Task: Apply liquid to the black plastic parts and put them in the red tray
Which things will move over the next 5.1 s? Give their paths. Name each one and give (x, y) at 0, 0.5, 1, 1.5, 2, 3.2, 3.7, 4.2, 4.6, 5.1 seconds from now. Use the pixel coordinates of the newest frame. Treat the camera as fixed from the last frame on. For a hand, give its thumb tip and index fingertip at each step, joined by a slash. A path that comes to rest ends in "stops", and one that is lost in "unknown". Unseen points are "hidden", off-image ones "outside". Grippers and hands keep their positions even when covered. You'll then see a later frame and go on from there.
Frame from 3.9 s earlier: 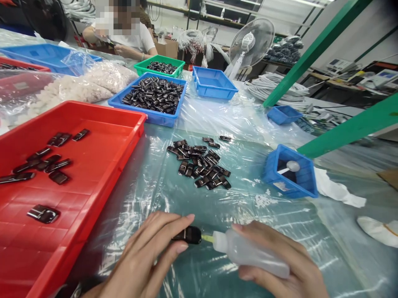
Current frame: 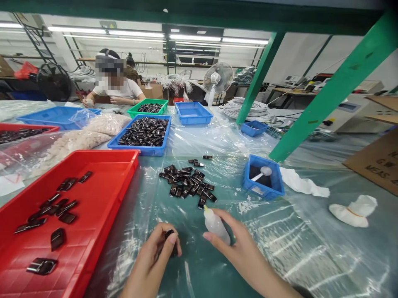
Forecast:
translucent squeeze bottle with yellow nozzle: (216, 225) (217, 234) (218, 249) (217, 252) (214, 252) (220, 257) (220, 255) (220, 253) (222, 245) (219, 217)
glossy black plastic part: (171, 241) (157, 240) (167, 243) (172, 248) (175, 255) (174, 257) (174, 256) (174, 250) (174, 253) (170, 243)
left hand: (174, 229)/(178, 242) (167, 229)/(166, 247) (167, 240)/(176, 244) (171, 253)/(180, 239) (177, 262)/(185, 245) (174, 259)/(180, 245) (175, 259)/(181, 246) (172, 251)/(180, 240) (173, 260)/(177, 238) (165, 246)/(173, 232)
right hand: (206, 227)/(203, 211) (206, 241)/(207, 225) (208, 257)/(206, 235) (208, 265)/(205, 234) (207, 275)/(201, 236) (212, 277)/(206, 240) unknown

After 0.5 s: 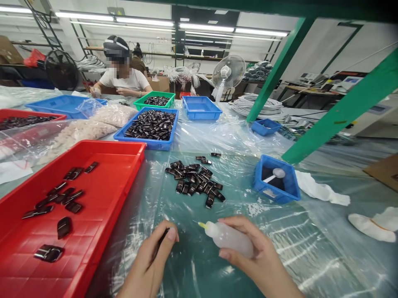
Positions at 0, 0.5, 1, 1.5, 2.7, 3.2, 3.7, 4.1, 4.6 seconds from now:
translucent squeeze bottle with yellow nozzle: (229, 238) (232, 255) (232, 258) (229, 259) (233, 264) (233, 261) (234, 259) (235, 251) (230, 219)
glossy black plastic part: (164, 238) (175, 242) (181, 248) (184, 256) (183, 257) (183, 257) (182, 250) (182, 254) (177, 242)
left hand: (175, 228)/(174, 246) (176, 240)/(185, 244) (180, 254)/(189, 239) (187, 265)/(194, 246) (183, 261)/(189, 246) (184, 261)/(190, 247) (180, 252)/(190, 241) (182, 261)/(187, 239) (174, 245)/(182, 232)
right hand: (217, 243)/(218, 227) (220, 262)/(217, 238) (220, 271)/(217, 237) (219, 281)/(214, 240) (222, 282)/(218, 243) unknown

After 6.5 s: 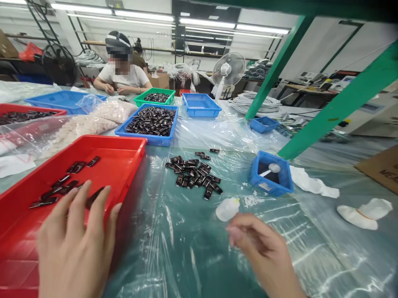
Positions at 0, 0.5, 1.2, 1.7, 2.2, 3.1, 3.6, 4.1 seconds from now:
translucent squeeze bottle with yellow nozzle: (228, 209) (228, 212) (225, 218) (222, 217) (221, 220) (233, 230) (235, 237) (234, 240)
glossy black plastic part: (95, 198) (87, 162) stops
glossy black plastic part: hidden hidden hidden hidden (170, 232) (172, 234) (182, 223) (185, 228)
bunch of black plastic parts: (195, 174) (196, 174) (193, 187) stops
left hand: (120, 211)/(114, 187) (198, 180)/(195, 168) (176, 206)/(181, 190) (173, 210)/(181, 205) (185, 222)/(189, 221) (183, 221)/(178, 240) (180, 224)/(192, 217) (184, 231)/(195, 218)
right hand: (229, 227)/(229, 236) (221, 215)/(221, 201) (219, 222)/(217, 210) (216, 221)/(214, 209) (216, 223)/(214, 210) (221, 233)/(217, 213) (231, 242)/(225, 224) (230, 248)/(224, 227)

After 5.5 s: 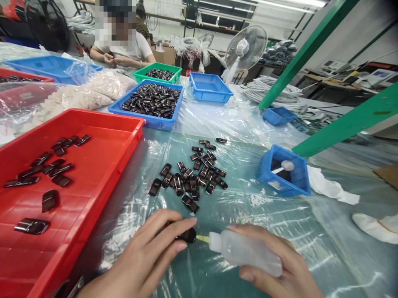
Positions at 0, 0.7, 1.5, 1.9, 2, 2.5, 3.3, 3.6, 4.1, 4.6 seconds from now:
translucent squeeze bottle with yellow nozzle: (245, 252) (241, 247) (241, 210) (236, 207) (236, 207) (236, 207) (236, 207) (236, 207) (238, 207) (233, 211)
glossy black plastic part: (185, 234) (182, 237) (166, 213) (166, 214) (167, 216) (171, 229) (184, 264) (76, 175) (80, 158) (80, 158)
glossy black plastic part: (155, 187) (155, 187) (155, 187) (155, 187) (155, 187) (155, 187) (155, 187) (155, 187) (160, 203) (165, 223)
left hand: (178, 240)/(197, 224) (178, 242)/(194, 223) (165, 218)/(175, 204) (166, 217)/(176, 204) (168, 218)/(178, 205) (169, 232)/(182, 216) (148, 257)/(169, 230) (118, 221)/(131, 185) (146, 197)/(163, 173) (175, 214)/(171, 230)
right hand: (232, 265)/(229, 232) (236, 257)/(227, 231) (236, 216)/(235, 208) (230, 224)/(237, 218) (216, 234)/(208, 230) (194, 214)/(191, 219) (200, 271)/(194, 251) (270, 232)/(262, 230) (227, 204)/(228, 196) (225, 212)/(223, 195)

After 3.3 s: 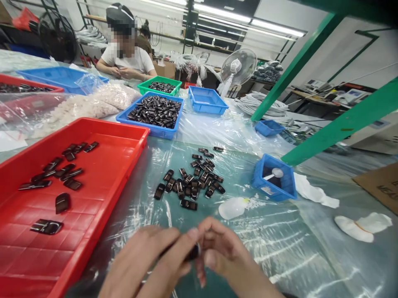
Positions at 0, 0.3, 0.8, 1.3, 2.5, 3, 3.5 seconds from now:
translucent squeeze bottle with yellow nozzle: (233, 208) (233, 208) (235, 208) (231, 212) (234, 242) (233, 244) hidden
glossy black plastic part: (193, 252) (95, 178) (97, 164) stops
glossy black plastic part: (160, 191) (160, 191) (164, 206) (169, 224) (186, 241) (186, 246) (187, 246)
left hand: (164, 246)/(181, 223) (132, 220)/(146, 187) (152, 200)/(167, 178) (179, 216)/(176, 231) (189, 244)/(197, 229) (190, 253)/(197, 235) (191, 252)/(199, 234)
right hand: (207, 255)/(200, 243) (261, 224)/(255, 224) (226, 206)/(226, 199) (224, 212)/(222, 198) (233, 258)/(225, 228) (231, 256)/(223, 231) unknown

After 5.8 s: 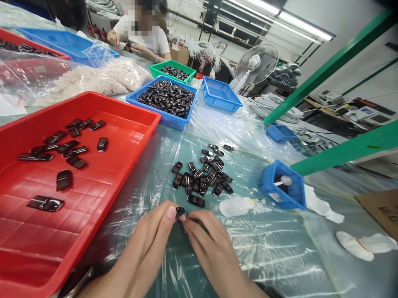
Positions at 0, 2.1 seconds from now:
right hand: (193, 227)/(179, 226) (238, 233)/(227, 235)

